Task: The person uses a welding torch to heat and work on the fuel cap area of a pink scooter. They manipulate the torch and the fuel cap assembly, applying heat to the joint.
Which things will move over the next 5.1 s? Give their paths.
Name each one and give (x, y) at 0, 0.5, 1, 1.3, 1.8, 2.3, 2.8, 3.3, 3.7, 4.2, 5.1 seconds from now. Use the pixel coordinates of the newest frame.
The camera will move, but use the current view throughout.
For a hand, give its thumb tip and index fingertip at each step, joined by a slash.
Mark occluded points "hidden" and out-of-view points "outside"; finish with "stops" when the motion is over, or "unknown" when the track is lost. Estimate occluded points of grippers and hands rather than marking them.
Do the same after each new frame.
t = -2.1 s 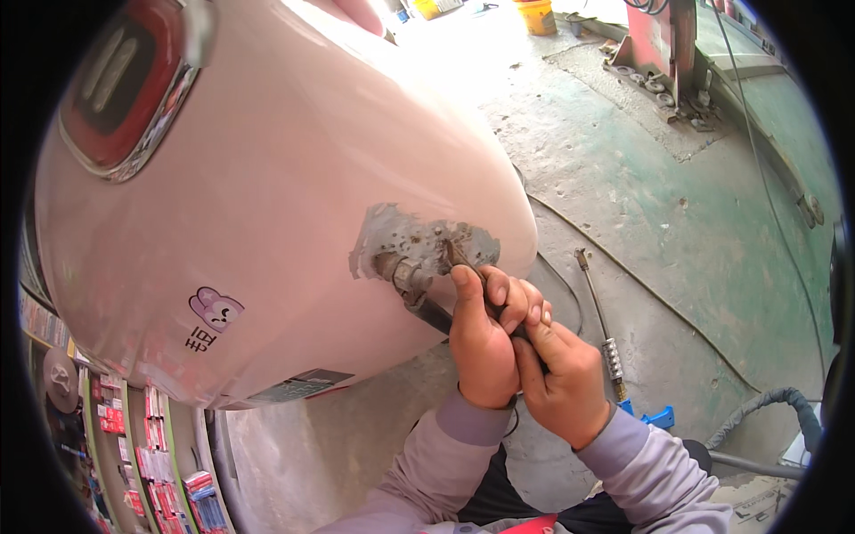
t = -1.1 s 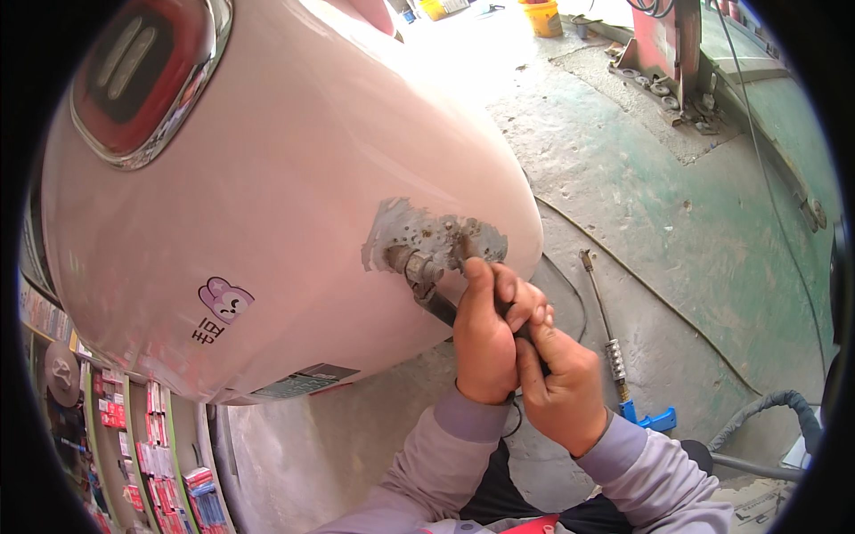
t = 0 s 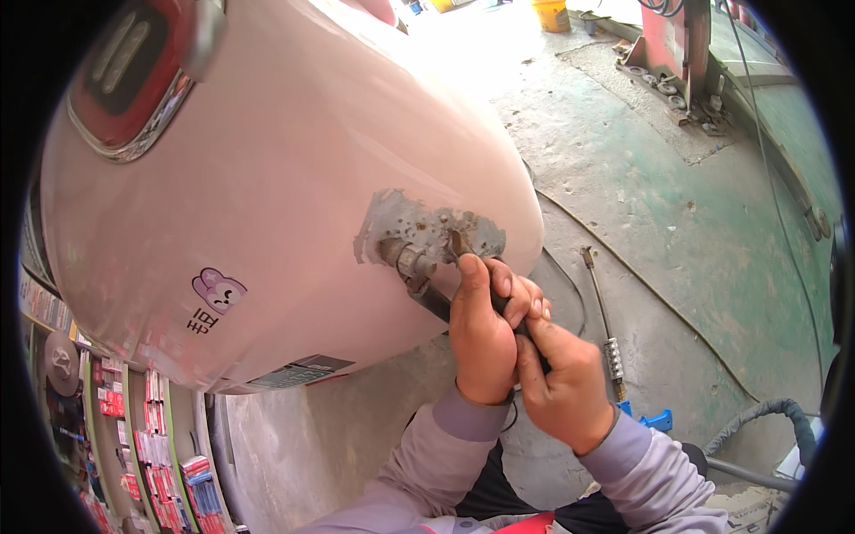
flat dark metal file: (498, 300) (510, 301) (478, 246) (478, 249) (476, 246) (508, 297) (517, 301) (621, 244) (656, 333) (668, 312) (668, 312)
left hand: (458, 252)/(500, 289) (468, 250)/(508, 287) (475, 250)/(508, 286) (475, 255)/(508, 291) (470, 255)/(507, 288) (457, 257)/(500, 292) (474, 264)/(521, 294) (544, 295)/(573, 299) (556, 306)/(576, 316) (547, 320)/(560, 329) (657, 334)/(656, 349)
right hand: (521, 340)/(518, 316) (523, 338)/(519, 310) (521, 333)/(513, 305) (522, 342)/(517, 312) (520, 338)/(518, 307) (521, 337)/(516, 318) (529, 339)/(530, 312) (637, 286)/(637, 292) (660, 354)/(679, 343) (620, 392)/(638, 391) (625, 426)/(637, 439)

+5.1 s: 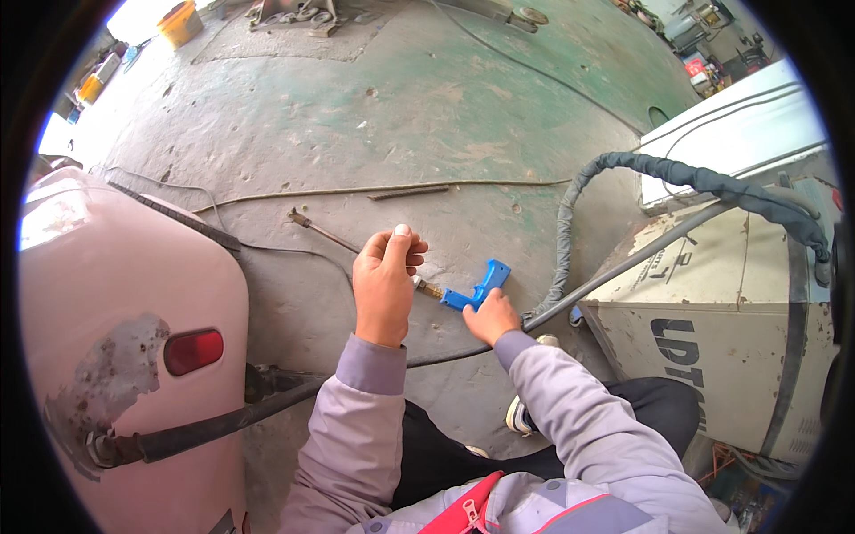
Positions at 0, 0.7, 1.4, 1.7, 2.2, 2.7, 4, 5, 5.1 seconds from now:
blue-handled welding puller gun: (412, 279) (401, 272) (365, 187) (398, 42) hidden (558, 24) (518, 255) (473, 318) (468, 320)
left hand: (401, 229)/(416, 240) (344, 249)/(361, 255) (335, 241)/(341, 245) (349, 227)/(358, 228) (364, 229)/(369, 222) (447, 310)/(397, 156) (457, 194)/(509, 213) (262, 254)/(328, 295) (252, 256)/(320, 300)
right hand: (470, 307)/(492, 305) (484, 268)/(494, 276) (499, 195)/(496, 210) (546, 135)/(538, 149) (640, 73)/(627, 83) (558, 106)/(543, 116) (560, 174)/(563, 140) (587, 198)/(592, 153) (589, 197)/(594, 152)

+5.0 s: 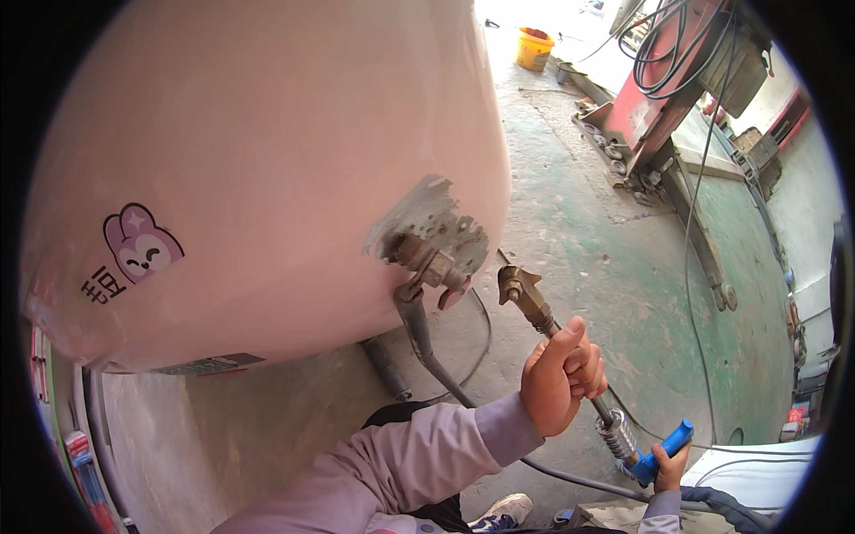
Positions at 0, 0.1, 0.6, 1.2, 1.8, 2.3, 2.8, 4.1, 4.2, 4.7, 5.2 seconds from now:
blue-handled welding puller gun: (616, 435) (617, 433) (627, 437) (625, 442) (622, 444) (621, 445) (621, 448) (625, 467) (625, 467) (624, 469) (618, 454)
left hand: (569, 317)/(566, 366) (566, 312)/(561, 363) (553, 306)/(545, 358) (537, 304)/(535, 358) (543, 304)/(537, 357) (568, 320)/(555, 365) (588, 334)/(569, 380) (592, 441)/(564, 445) (587, 447)/(562, 448) (584, 451)/(562, 451) (573, 364)/(553, 394)
right hand: (657, 447)/(683, 425) (659, 447)/(685, 424) (681, 455)/(719, 431) (680, 463)/(720, 437) (677, 464)/(714, 439) (662, 459)/(687, 433) (658, 456)/(676, 431) (662, 455)/(686, 430) (663, 457)/(687, 431) (663, 458)/(687, 432) (657, 460)/(692, 432)

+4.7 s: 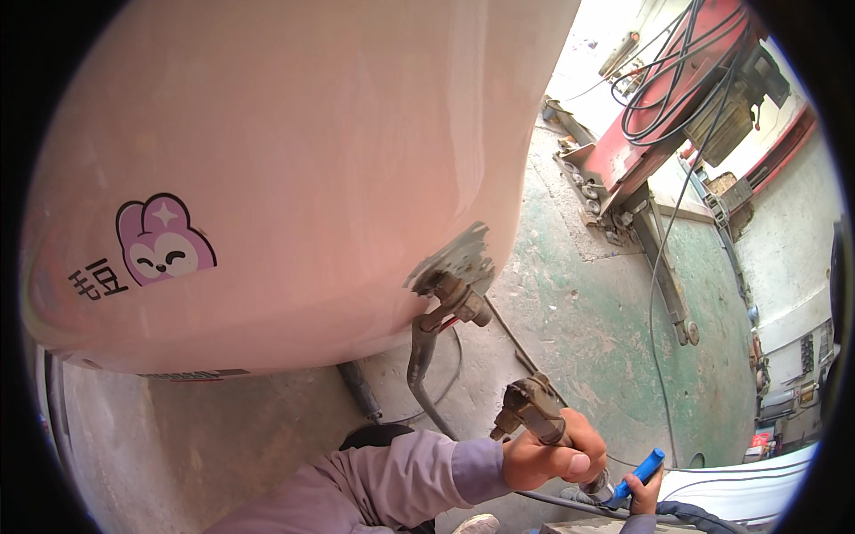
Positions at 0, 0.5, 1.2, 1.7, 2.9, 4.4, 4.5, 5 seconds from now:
blue-handled welding puller gun: (597, 486) (590, 473) (579, 467) (579, 467) (576, 473) (588, 514) (588, 518) (573, 487)
left hand: (580, 464)/(553, 467) (563, 392)/(542, 418) (536, 369)/(525, 398) (538, 369)/(525, 397) (535, 361)/(520, 393) (601, 475)/(601, 487) (602, 494)/(600, 503) (588, 446)/(585, 470)
right hand: (629, 477)/(651, 455) (623, 480)/(656, 455) (612, 482)/(646, 450) (611, 483)/(650, 450) (611, 490)/(651, 460) (627, 480)/(642, 473) (629, 484)/(638, 478) (601, 486)/(629, 466)

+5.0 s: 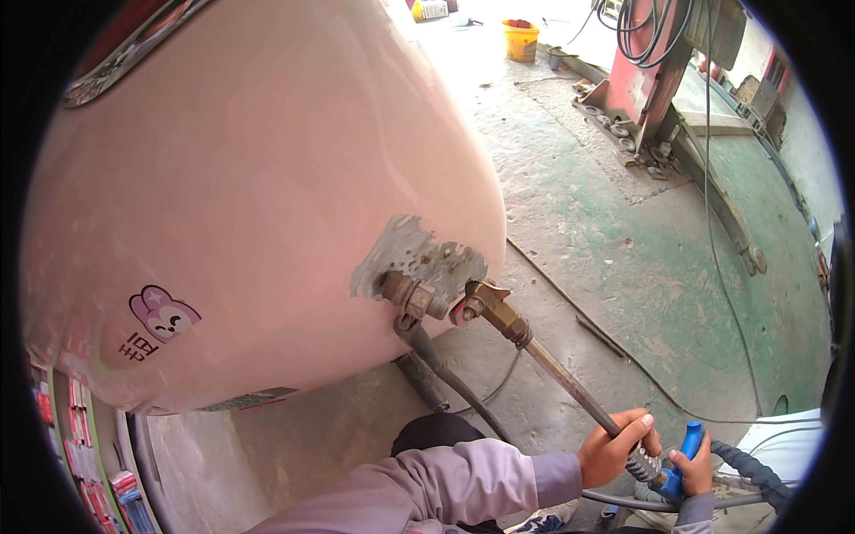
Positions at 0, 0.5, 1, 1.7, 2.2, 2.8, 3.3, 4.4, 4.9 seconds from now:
right hand: (674, 456)/(705, 427) (668, 454)/(699, 424) (667, 453)/(699, 424) (660, 462)/(693, 431) (660, 467)/(691, 437) (659, 465)/(692, 433) (661, 460)/(690, 435) stops

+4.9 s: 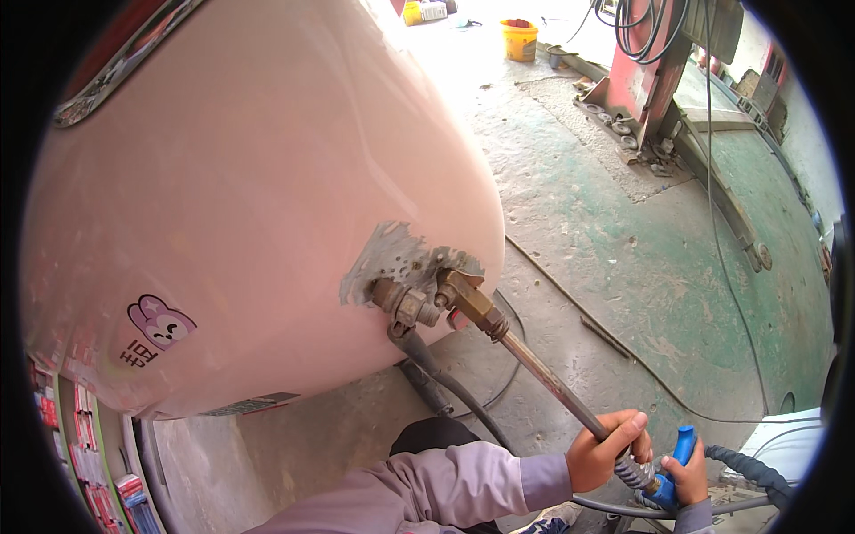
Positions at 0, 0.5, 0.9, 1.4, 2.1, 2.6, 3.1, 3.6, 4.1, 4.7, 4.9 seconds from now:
blue-handled welding puller gun: (632, 471) (630, 471) (628, 473) (628, 473) (628, 474) (634, 472) (637, 470) (637, 447) (635, 449) (627, 438) (621, 436)
right hand: (667, 462)/(691, 432) (668, 462)/(696, 434) (671, 465)/(702, 436) (669, 464)/(701, 437) (669, 462)/(699, 437) (672, 457)/(696, 434) (674, 453)/(697, 431) (700, 440)/(729, 425) (693, 438)/(718, 419) (664, 430)/(677, 421) (643, 437)/(650, 440)

